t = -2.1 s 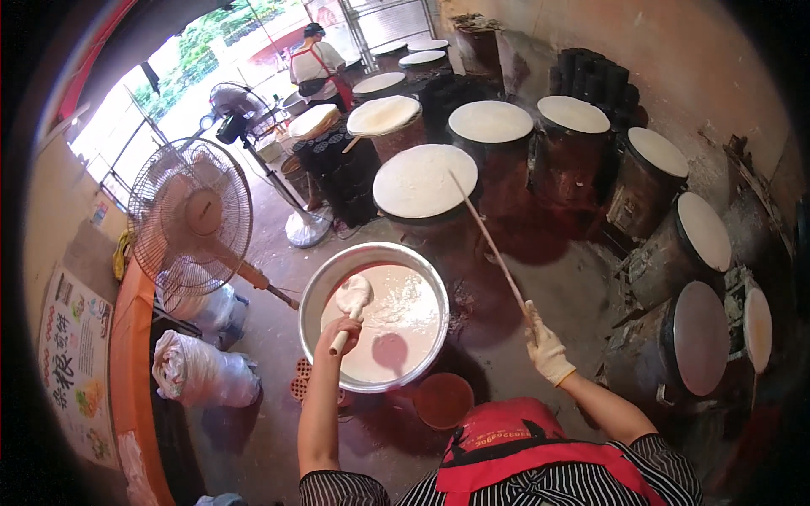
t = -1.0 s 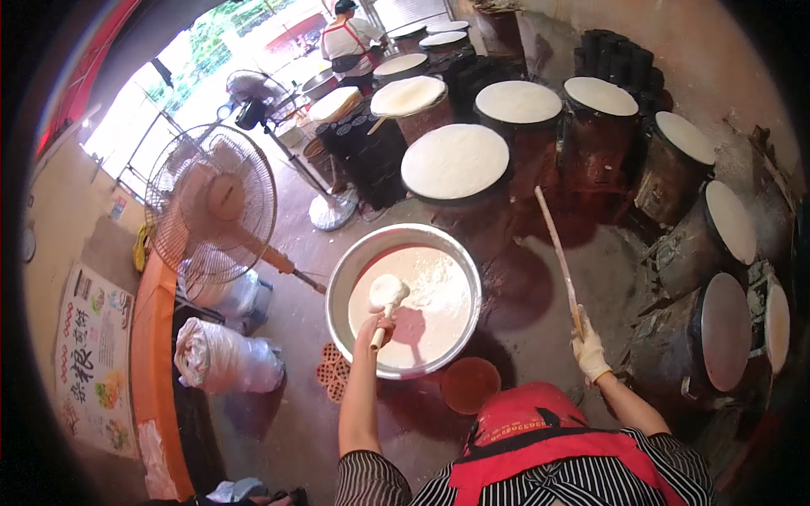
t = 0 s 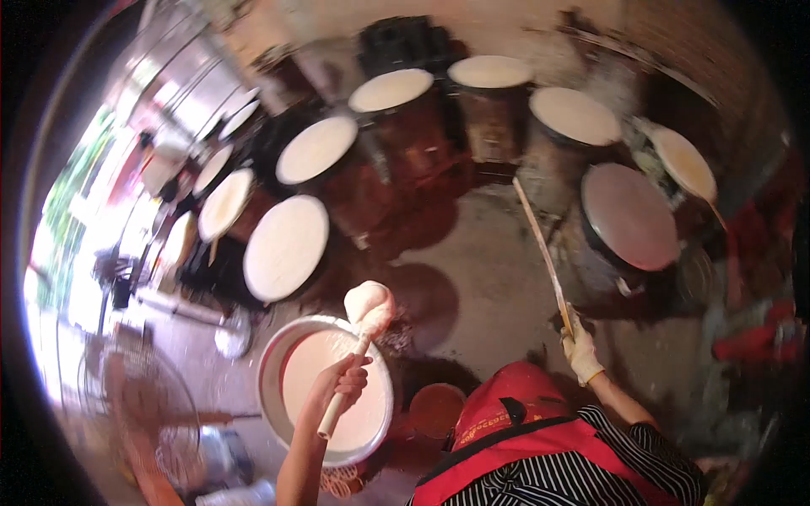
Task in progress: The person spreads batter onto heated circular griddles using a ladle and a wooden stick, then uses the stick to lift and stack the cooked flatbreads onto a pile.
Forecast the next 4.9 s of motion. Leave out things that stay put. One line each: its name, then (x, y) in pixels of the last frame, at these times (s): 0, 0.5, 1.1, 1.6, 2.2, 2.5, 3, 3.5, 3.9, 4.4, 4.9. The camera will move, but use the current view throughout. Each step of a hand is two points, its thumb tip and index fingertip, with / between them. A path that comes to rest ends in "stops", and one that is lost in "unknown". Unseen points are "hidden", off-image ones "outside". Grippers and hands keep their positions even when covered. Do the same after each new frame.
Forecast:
metal ladle with pale handle: (357, 354) (598, 197) (653, 216) (655, 175) (620, 162) (569, 166) (515, 207) (537, 230) (541, 242) (559, 249) (556, 234)
long flat wooden stick: (547, 262) (645, 235) (672, 250) (654, 255) (642, 238) (640, 218) (643, 219) (647, 211) (666, 233) (654, 211) (657, 240)
left hand: (351, 353)/(367, 359) (596, 200)/(594, 208) (653, 223)/(650, 219) (657, 167)/(656, 180) (620, 161)/(618, 168) (571, 179)/(562, 181) (521, 220)/(518, 222) (546, 242)/(545, 246) (552, 254)/(551, 256) (567, 267)/(565, 266) (557, 247)/(558, 250)
right hand: (568, 322)/(566, 312) (655, 317)/(661, 299) (652, 296)/(662, 288) (636, 264)/(641, 264) (627, 248)/(634, 246) (636, 220)/(639, 220) (632, 232)/(635, 227) (644, 236)/(642, 234) (664, 254)/(661, 248) (660, 244)/(656, 237) (651, 276)/(649, 270)

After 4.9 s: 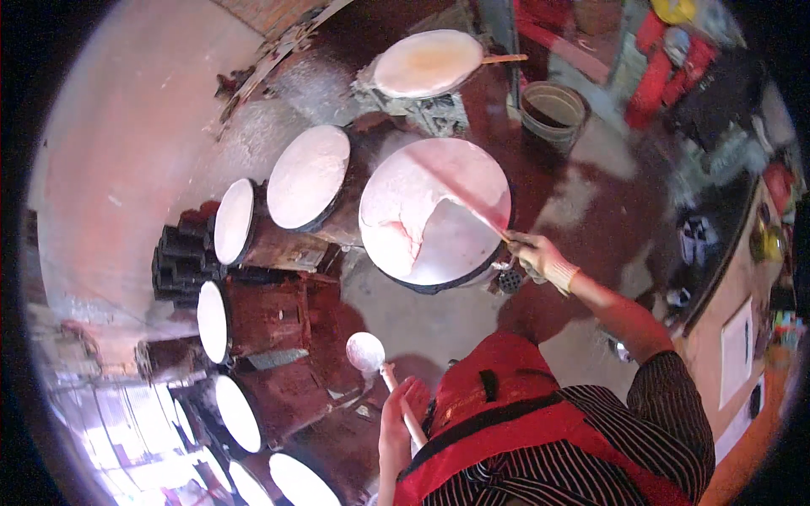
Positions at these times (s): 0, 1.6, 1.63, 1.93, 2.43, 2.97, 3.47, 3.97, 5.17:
metal ladle with pale handle: (389, 381) (344, 414) (345, 415) (372, 403) (396, 385) (394, 375) (394, 331) (383, 292) (255, 359)
long flat wooden stick: (475, 213) (437, 285) (442, 283) (424, 295) (420, 253) (492, 240) (469, 252) (430, 273) (306, 253)
left hand: (399, 394)/(406, 382) (357, 425)/(365, 416) (360, 424)/(368, 416) (387, 410)/(394, 404) (407, 393)/(415, 392) (404, 383)/(410, 382) (399, 337)/(406, 336) (402, 301)/(406, 296) (260, 362)/(261, 365)
right hand: (508, 256)/(501, 245) (442, 317)/(438, 309) (457, 315)/(453, 305) (457, 326)/(452, 321) (469, 279)/(461, 263) (505, 269)/(504, 255) (513, 293)/(508, 278) (477, 315)/(470, 309) (330, 292)/(335, 288)

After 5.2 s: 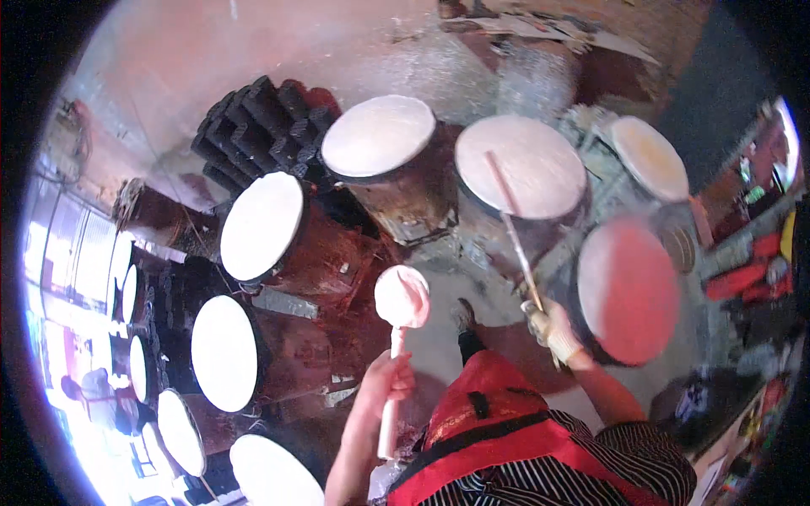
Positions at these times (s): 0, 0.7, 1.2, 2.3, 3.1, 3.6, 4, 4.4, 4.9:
metal ladle with pale handle: (397, 348) (285, 241) (275, 179) (299, 144) (371, 82) (362, 81) (385, 116) (366, 100) (330, 75)
long flat wooden stick: (519, 250) (311, 176) (323, 123) outside (699, 197) (683, 193) (511, 152) (420, 130) (417, 138)
round thin flatbread: (378, 135) (378, 135) (378, 135) (474, 52) (650, 160) (642, 151) stops
left hand: (407, 357)/(403, 362) (287, 242)/(295, 241) (271, 183)/(279, 181) (296, 147)/(302, 145) (352, 95)/(355, 93) (362, 90)/(362, 89) (388, 119)/(390, 122) (361, 103)/(362, 100) (320, 81)/(322, 77)
right hand: (526, 313)/(526, 309) (349, 177)/(348, 164) (357, 142)/(366, 135) (497, 15)/(501, 18) (675, 197)/(675, 207) (666, 197)/(664, 197) (512, 178)/(503, 183) (421, 179)/(429, 159) (410, 157)/(414, 154)

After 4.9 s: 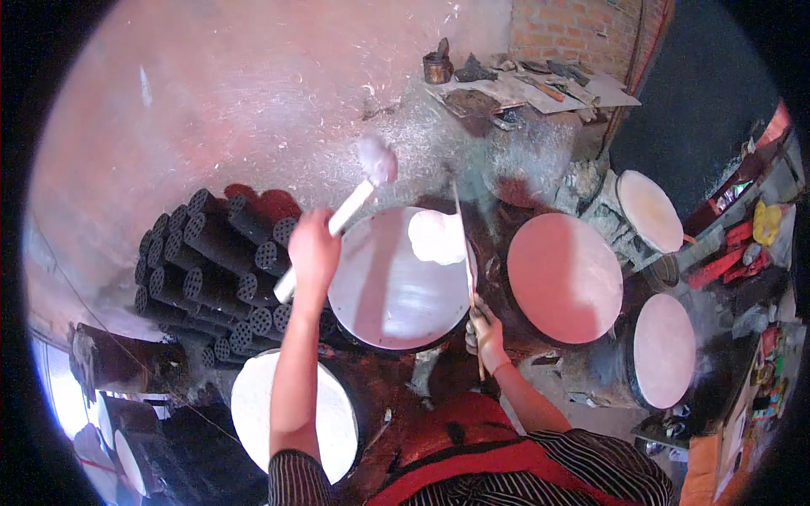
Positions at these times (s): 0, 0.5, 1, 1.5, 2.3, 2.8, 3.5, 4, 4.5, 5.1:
metal ladle with pale handle: (343, 215) (320, 338) (361, 397) (392, 426) (442, 447) (410, 437) outside (414, 496) (446, 452) (464, 426)
long flat wooden stick: (470, 278) (419, 275) (411, 285) (415, 275) (410, 266) (439, 314) (362, 346) (424, 342) (446, 326) (493, 270)
left hand: (329, 228)/(330, 219) (326, 340)/(337, 340) (381, 396)/(384, 404) (408, 419)/(412, 420) (460, 437)/(463, 434) (435, 439)/(434, 436) outside (437, 501)/(431, 490) (468, 457)/(461, 447) (481, 435)/(484, 431)
right hand: (470, 309)/(469, 299) (444, 297)/(438, 288) (450, 311)/(440, 304) (474, 285)/(460, 281) (463, 262)/(451, 263) (503, 322)/(490, 318) (370, 367)/(368, 359) (433, 365)/(426, 365) (491, 343)/(477, 335) (484, 302)/(476, 293)

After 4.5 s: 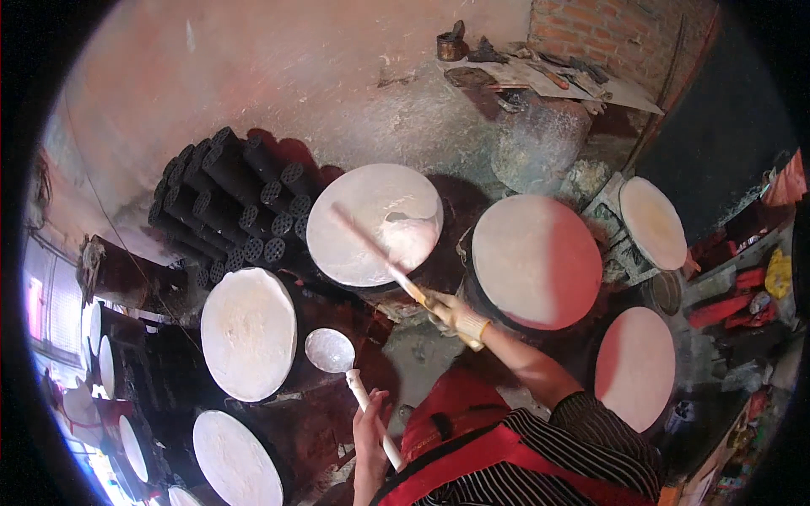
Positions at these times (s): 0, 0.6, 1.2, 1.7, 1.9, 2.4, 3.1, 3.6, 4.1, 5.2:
metal ladle with pale handle: (357, 388) (372, 361) (368, 371) (365, 292) (382, 283) (348, 358) outside outside outside outside
long flat wooden stick: (395, 272) (454, 231) (433, 242) (441, 263) (405, 281) (383, 300) (230, 277) (218, 263) (125, 418) outside
round thin flatbread: (248, 334) (248, 334) (248, 334) (248, 334) (248, 334) (248, 334) (248, 334) (246, 343) (179, 424) outside
left hand: (374, 400)/(375, 391) (385, 376)/(392, 374) (377, 376)/(379, 377) (372, 291)/(372, 294) (382, 278)/(381, 276) (356, 350)/(358, 352) outside/(299, 504) outside outside outside
right hand: (434, 299)/(424, 290) (438, 259)/(434, 250) (437, 261)/(435, 248) (457, 305)/(454, 293) (431, 313)/(426, 307) (442, 327)/(434, 310) (289, 313)/(298, 309) (256, 291)/(275, 284) (154, 392)/(139, 381) outside

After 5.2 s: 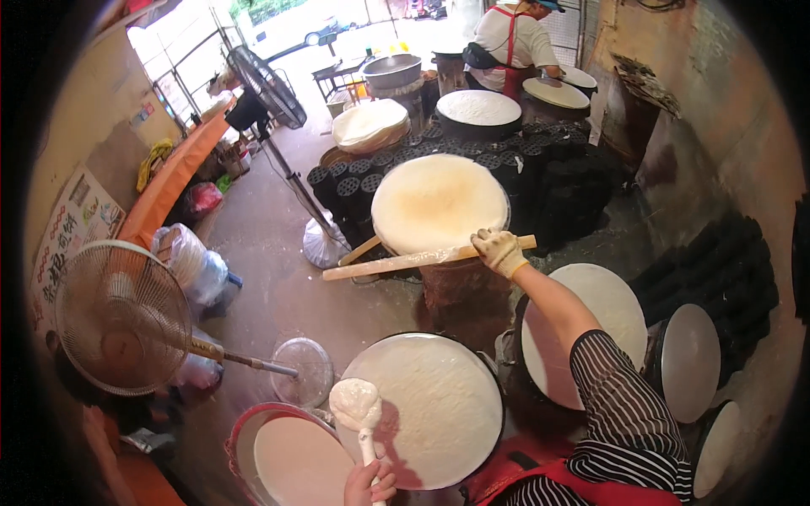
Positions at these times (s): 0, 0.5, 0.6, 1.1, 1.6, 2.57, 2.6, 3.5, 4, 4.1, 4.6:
metal ladle with pale handle: (366, 440) (599, 439) (664, 409) (737, 375) (742, 352) (628, 450) (626, 450) (647, 467) (636, 501) (635, 502) (654, 480)
long flat wooden stick: (428, 258) (660, 313) (699, 345) (732, 404) (728, 396) (710, 392) (710, 387) (712, 382) (716, 387) (722, 384) (727, 391)
left hand: (375, 464)/(382, 461) (603, 451)/(601, 440) (667, 417)/(661, 411) (732, 386)/(733, 376) (738, 361)/(741, 355) (635, 448)/(630, 460) (632, 448)/(627, 461) (649, 464)/(651, 465) (636, 500)/(639, 501) (635, 501)/(638, 502) (653, 480)/(655, 483)
right hand: (484, 245)/(479, 238) (682, 392)/(680, 374) (713, 411)/(718, 393) (716, 450)/(721, 436) (712, 425)/(720, 416) (701, 412)/(702, 404) (699, 412)/(701, 404) (715, 414)/(709, 408) (729, 408)/(723, 403) (732, 399)/(726, 393) (726, 421)/(721, 415)

